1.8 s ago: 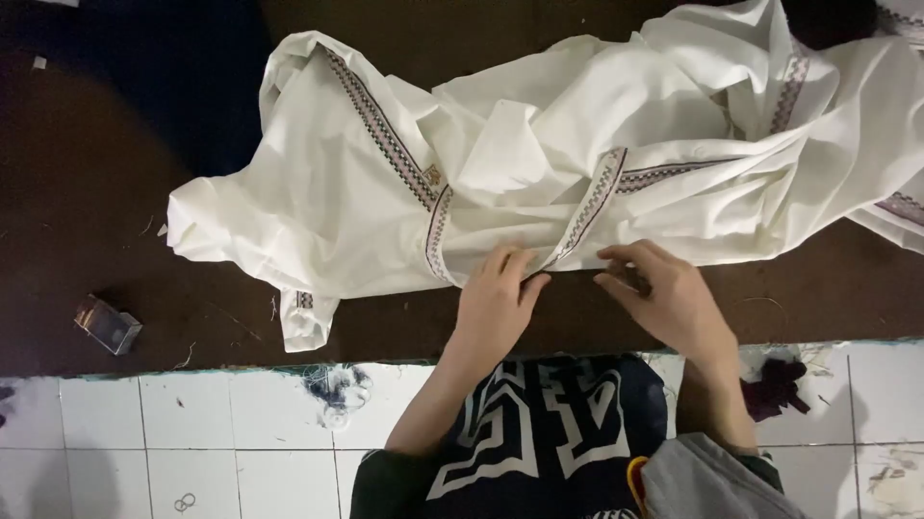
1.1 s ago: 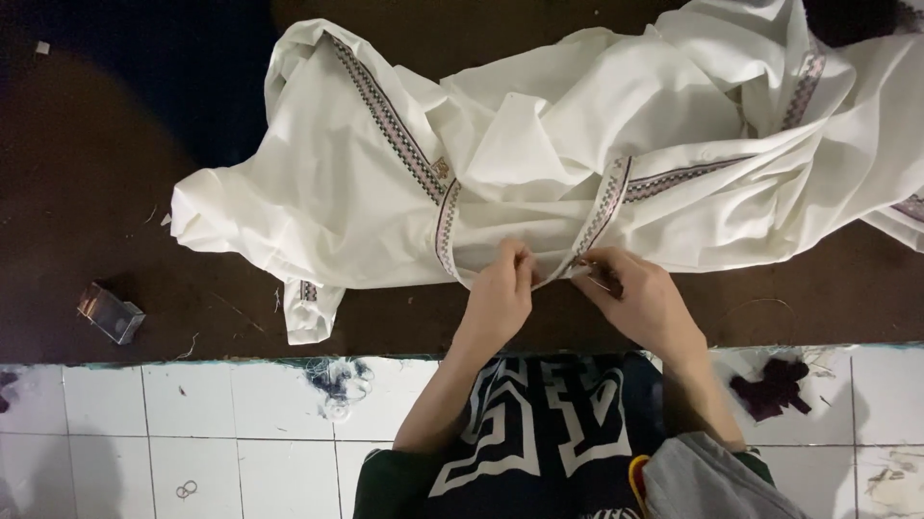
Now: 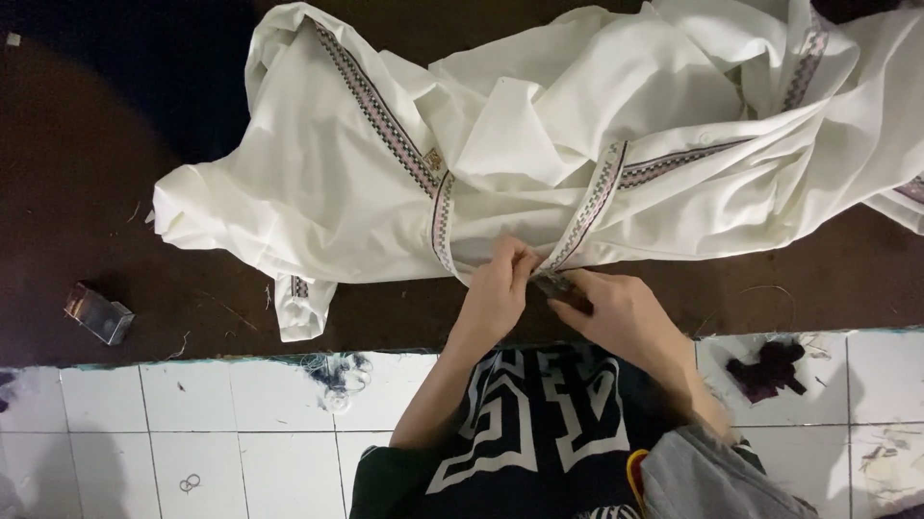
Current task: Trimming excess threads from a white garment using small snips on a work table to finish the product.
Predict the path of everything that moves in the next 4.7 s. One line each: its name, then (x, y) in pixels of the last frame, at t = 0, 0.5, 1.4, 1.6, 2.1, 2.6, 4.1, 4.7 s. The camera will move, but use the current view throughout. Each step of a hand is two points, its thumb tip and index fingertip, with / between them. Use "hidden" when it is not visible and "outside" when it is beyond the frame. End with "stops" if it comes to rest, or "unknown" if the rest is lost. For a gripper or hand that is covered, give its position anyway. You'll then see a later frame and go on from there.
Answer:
small thread snips: (563, 291) (609, 263) (635, 238) (635, 236) (635, 234) (634, 236) (627, 233) (623, 231)
left hand: (530, 255)/(529, 264) (549, 273)/(545, 268) (557, 287)/(554, 291) (551, 297)/(553, 305) (551, 392)/(545, 393) (579, 292)/(555, 274) (558, 277)/(550, 279) (558, 281)/(550, 271)
right hand: (555, 304)/(563, 281) (579, 266)/(597, 251) (596, 238)/(610, 271) (600, 238)/(613, 267) (600, 238)/(625, 269) (599, 235)/(612, 263) (592, 229)/(598, 246) (587, 227)/(595, 232)

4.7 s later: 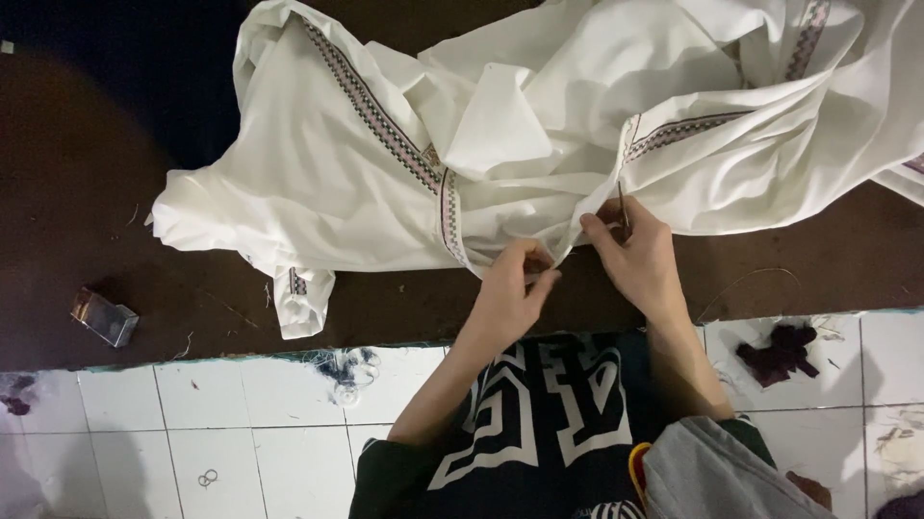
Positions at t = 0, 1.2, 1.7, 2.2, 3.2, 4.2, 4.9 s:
white shirt with patterned trim: (541, 136) (542, 136) (537, 133) (536, 133) (532, 132) (524, 133) (521, 137)
small thread snips: (622, 216) (599, 268) (613, 257) (574, 316) (630, 286) (600, 289) (590, 315)
left hand: (557, 269)/(547, 260) (557, 264)/(556, 253) (534, 274)/(532, 273) (528, 260)/(534, 260) (580, 311)/(577, 311) (542, 296)/(538, 291) (533, 307)/(530, 305)
right hand: (585, 213)/(594, 218) (583, 280)/(594, 255) (591, 267)/(596, 253) (572, 289)/(551, 317) (632, 262)/(598, 260) (571, 289)/(565, 267) (562, 302)/(552, 294)

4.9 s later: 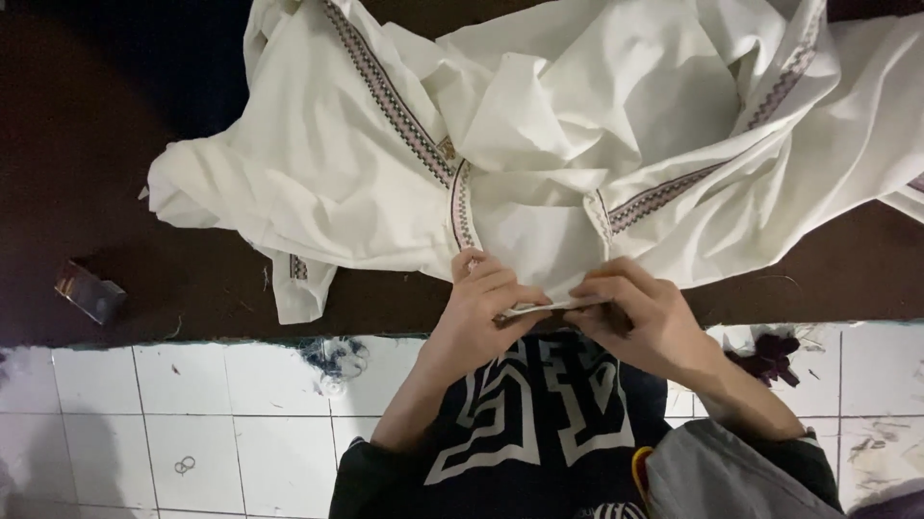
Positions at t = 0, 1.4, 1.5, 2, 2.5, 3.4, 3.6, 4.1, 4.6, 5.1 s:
small thread snips: (606, 316) (582, 312) stops
right hand: (577, 301)/(570, 293) (574, 324)/(586, 320) (581, 323)/(589, 315) (579, 323)/(592, 317) (577, 336)/(576, 303) stops

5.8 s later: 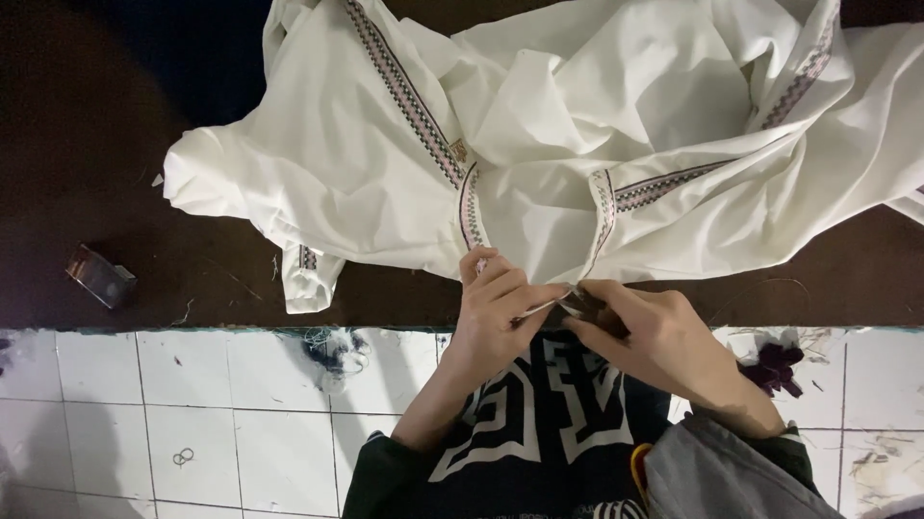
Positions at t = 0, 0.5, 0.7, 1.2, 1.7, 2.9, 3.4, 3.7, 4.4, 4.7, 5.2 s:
white shirt with patterned trim: (559, 133) (557, 131) (558, 133) (560, 132) (557, 130) (559, 132) (553, 134) (552, 133) (563, 151) (560, 152) (576, 158)
small thread snips: (593, 308) (593, 309) (594, 309) (590, 310) (600, 308) (602, 326) (718, 286) (701, 286) (705, 286) (707, 288) (705, 305)
left hand: (557, 289)/(562, 292) (556, 288)/(564, 289) (555, 287)/(563, 291) (556, 288)/(562, 291) (559, 288)/(564, 289) (557, 330)/(547, 310) (400, 275)/(398, 245) (444, 234)/(448, 217) (437, 233)/(439, 237) (455, 229)/(441, 222) (539, 234)/(534, 225)
right hand: (578, 326)/(578, 291) (578, 327)/(579, 290) (579, 327)/(579, 292) (575, 323)/(580, 287) (579, 319)/(579, 301) (617, 340)/(613, 326) (696, 288)/(702, 270) (672, 291)/(679, 266) (681, 284)/(683, 267) (684, 284)/(691, 268) (681, 307)/(698, 285)

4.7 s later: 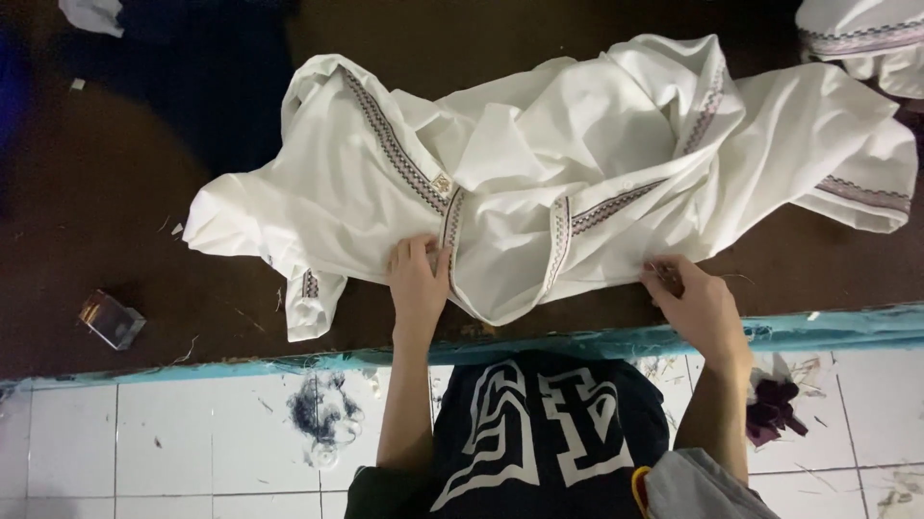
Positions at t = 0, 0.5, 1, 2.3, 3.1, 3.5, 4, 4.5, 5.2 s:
white shirt with patterned trim: (528, 170) (541, 174) (556, 166) (563, 141) (547, 153) (547, 146) (542, 156) (529, 159) (530, 149)
small thread snips: (667, 277) (667, 290) (646, 291) (613, 259) (623, 274) (659, 255) (735, 269) (696, 270) (592, 257)
left hand: (446, 247)/(433, 243) (518, 239)/(513, 235) (568, 216)/(554, 231) (592, 230)/(599, 234) (574, 241)/(583, 240) (570, 242)/(577, 238) (411, 271)/(413, 255) (419, 273)/(421, 275) (488, 232)/(491, 245)
right hand: (646, 273)/(651, 263) (646, 291)/(659, 276) (626, 297)/(637, 271) (593, 257)/(603, 262) (603, 266)/(608, 270) (631, 239)/(628, 244) (708, 256)/(709, 248) (684, 265)/(675, 262) (561, 263)/(553, 254)

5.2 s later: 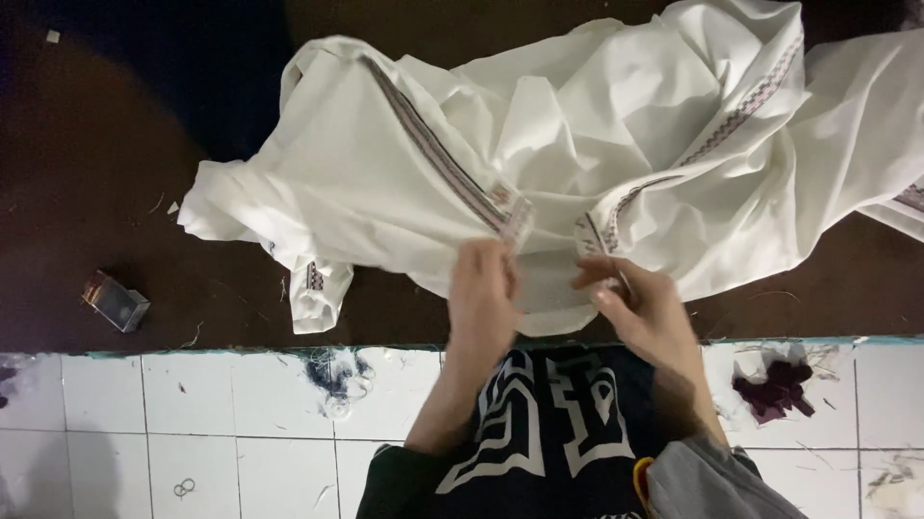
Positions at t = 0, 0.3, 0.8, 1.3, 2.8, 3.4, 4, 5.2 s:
small thread snips: (622, 284) (609, 272) (623, 295) (649, 311) (612, 344) (599, 296) (622, 294) (596, 298)
left hand: (505, 244)/(508, 257) (590, 315)/(570, 309) (579, 289)/(575, 261) (573, 269)/(573, 283) (560, 254)/(557, 277) (557, 265)/(558, 288) (561, 274)/(565, 292) (570, 293)/(560, 286)
right hand: (586, 290)/(578, 274) (564, 257)/(569, 293) (586, 292)/(564, 293) (613, 312)/(631, 286) (591, 335)/(581, 339) (579, 307)/(600, 286) (594, 300)/(613, 275) (578, 301)/(588, 279)

